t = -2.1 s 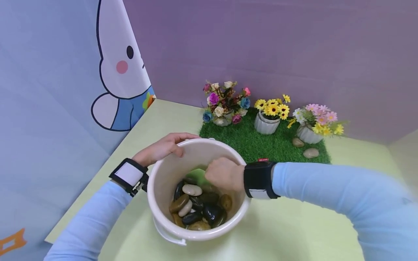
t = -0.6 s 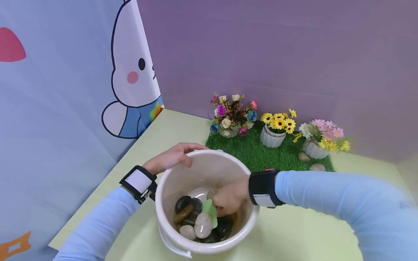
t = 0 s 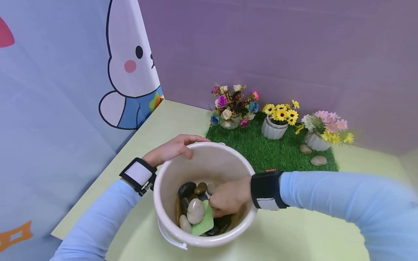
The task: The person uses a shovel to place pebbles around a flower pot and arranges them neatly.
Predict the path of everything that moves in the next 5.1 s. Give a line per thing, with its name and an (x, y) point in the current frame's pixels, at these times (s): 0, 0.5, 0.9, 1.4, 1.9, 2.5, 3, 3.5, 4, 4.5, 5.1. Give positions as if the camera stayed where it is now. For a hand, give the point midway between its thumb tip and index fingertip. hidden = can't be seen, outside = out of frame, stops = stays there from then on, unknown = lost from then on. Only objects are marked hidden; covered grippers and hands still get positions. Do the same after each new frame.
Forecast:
green shovel: (204, 220) (201, 218) (198, 208) (199, 202) (197, 201) (196, 197) (194, 189) (206, 173) (235, 152) (264, 143) (298, 157)
large white pebble: (195, 211) (194, 208) (189, 203) (190, 209) (190, 207) (190, 201) (187, 192) (198, 176) (226, 154) (257, 143) (293, 156)
small white pebble: (185, 224) (182, 222) (176, 213) (172, 208) (169, 200) (166, 194) (170, 184) (181, 166) (212, 142) (245, 131) (284, 145)
dark gray veined pebble: (185, 205) (183, 202) (179, 192) (179, 187) (181, 182) (193, 214) stops
right hand: (217, 209) (214, 206) (212, 200) (214, 201) (216, 200) (217, 199) (214, 193) (225, 178) (247, 161) (275, 155) (304, 168)

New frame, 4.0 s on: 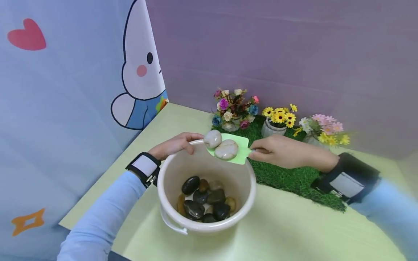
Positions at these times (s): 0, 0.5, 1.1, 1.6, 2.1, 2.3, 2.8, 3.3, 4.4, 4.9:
green shovel: (234, 149) (261, 141) (295, 156) (300, 164) (301, 163) (301, 163) (301, 166) stops
large white pebble: (226, 150) (255, 141) (290, 155) (296, 162) (299, 161) (299, 160) (299, 163) (300, 163) (300, 163) (304, 161)
small white pebble: (213, 139) (244, 130) (282, 145) (289, 153) (293, 153) (294, 152) (294, 154) (295, 154) stops
right hand: (245, 157) (272, 153) (301, 167) (307, 174) stops

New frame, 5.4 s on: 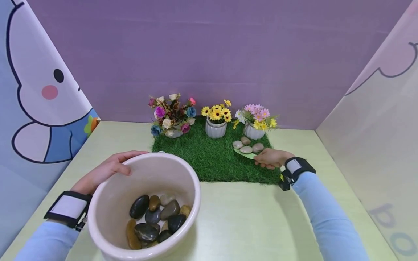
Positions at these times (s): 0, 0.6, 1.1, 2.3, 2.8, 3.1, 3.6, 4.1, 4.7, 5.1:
green shovel: (247, 154) (246, 156) (245, 156) hidden hidden hidden (162, 215) (160, 218) (157, 231) (145, 224)
flat dark brown pebble: (170, 210) (170, 210) (170, 210) hidden (169, 212) (169, 212) (151, 231) (150, 235) (142, 243) (129, 232)
dark gray veined pebble: (147, 231) (147, 231) (147, 231) (147, 231) (147, 231) (147, 231) (136, 236) (131, 237) hidden hidden
small beige pebble: (167, 199) (167, 199) (167, 199) hidden hidden (161, 201) (146, 215) (131, 217) (146, 212) (150, 211)

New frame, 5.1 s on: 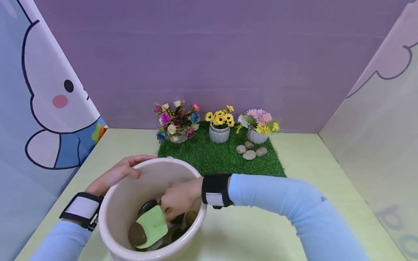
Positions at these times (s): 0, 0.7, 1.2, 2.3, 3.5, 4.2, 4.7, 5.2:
green shovel: (152, 226) (141, 201) (166, 167) (227, 145) (243, 145) (169, 186) (174, 206) (162, 220)
flat dark brown pebble: (137, 234) (121, 204) (148, 167) (218, 141) (222, 149) stops
glossy black oval pebble: (148, 207) (148, 207) (148, 207) (148, 207) (148, 207) (148, 207) (148, 207) (140, 220)
small beige pebble: (158, 214) (165, 212) (165, 212) (165, 212) (165, 212) (165, 212) (166, 213) (154, 229)
right hand: (171, 212) (169, 191) (192, 165) (236, 152) (250, 152) (183, 177) (177, 195) (176, 208)

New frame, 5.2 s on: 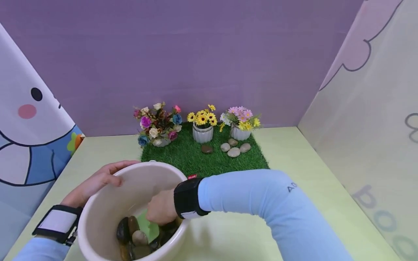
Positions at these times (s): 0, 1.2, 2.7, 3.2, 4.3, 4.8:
green shovel: (148, 227) (145, 246) (168, 208) (161, 233) (139, 225) (139, 219)
cream plastic bucket: (134, 215) (138, 218) (140, 219) (141, 221) (145, 218) (145, 218)
large mottled tan pebble: hidden hidden hidden hidden (107, 245) (106, 232)
large angular black pebble: hidden hidden hidden (167, 243) (129, 244) (128, 237)
glossy black oval pebble: (123, 230) (132, 222) (135, 217) stops
small beige pebble: (139, 238) (136, 239) (148, 214) stops
right hand: (162, 213) (168, 224) (165, 196) (175, 218) (156, 221) (157, 212)

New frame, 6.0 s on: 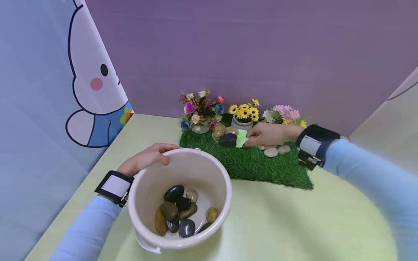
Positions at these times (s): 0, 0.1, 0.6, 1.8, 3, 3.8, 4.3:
green shovel: (239, 138) (242, 140) (239, 148) (246, 145) (257, 130) (190, 170) (193, 186)
large mottled tan pebble: (219, 131) (223, 132) (226, 138) (235, 138) stops
small tan pebble: (231, 131) (235, 133) (235, 141) (246, 141) (242, 140) stops
large angular black pebble: (228, 140) (231, 141) (228, 147) (237, 147) stops
right hand: (247, 145) (248, 147) (242, 154) (248, 154) (264, 132) (211, 164) (203, 184)

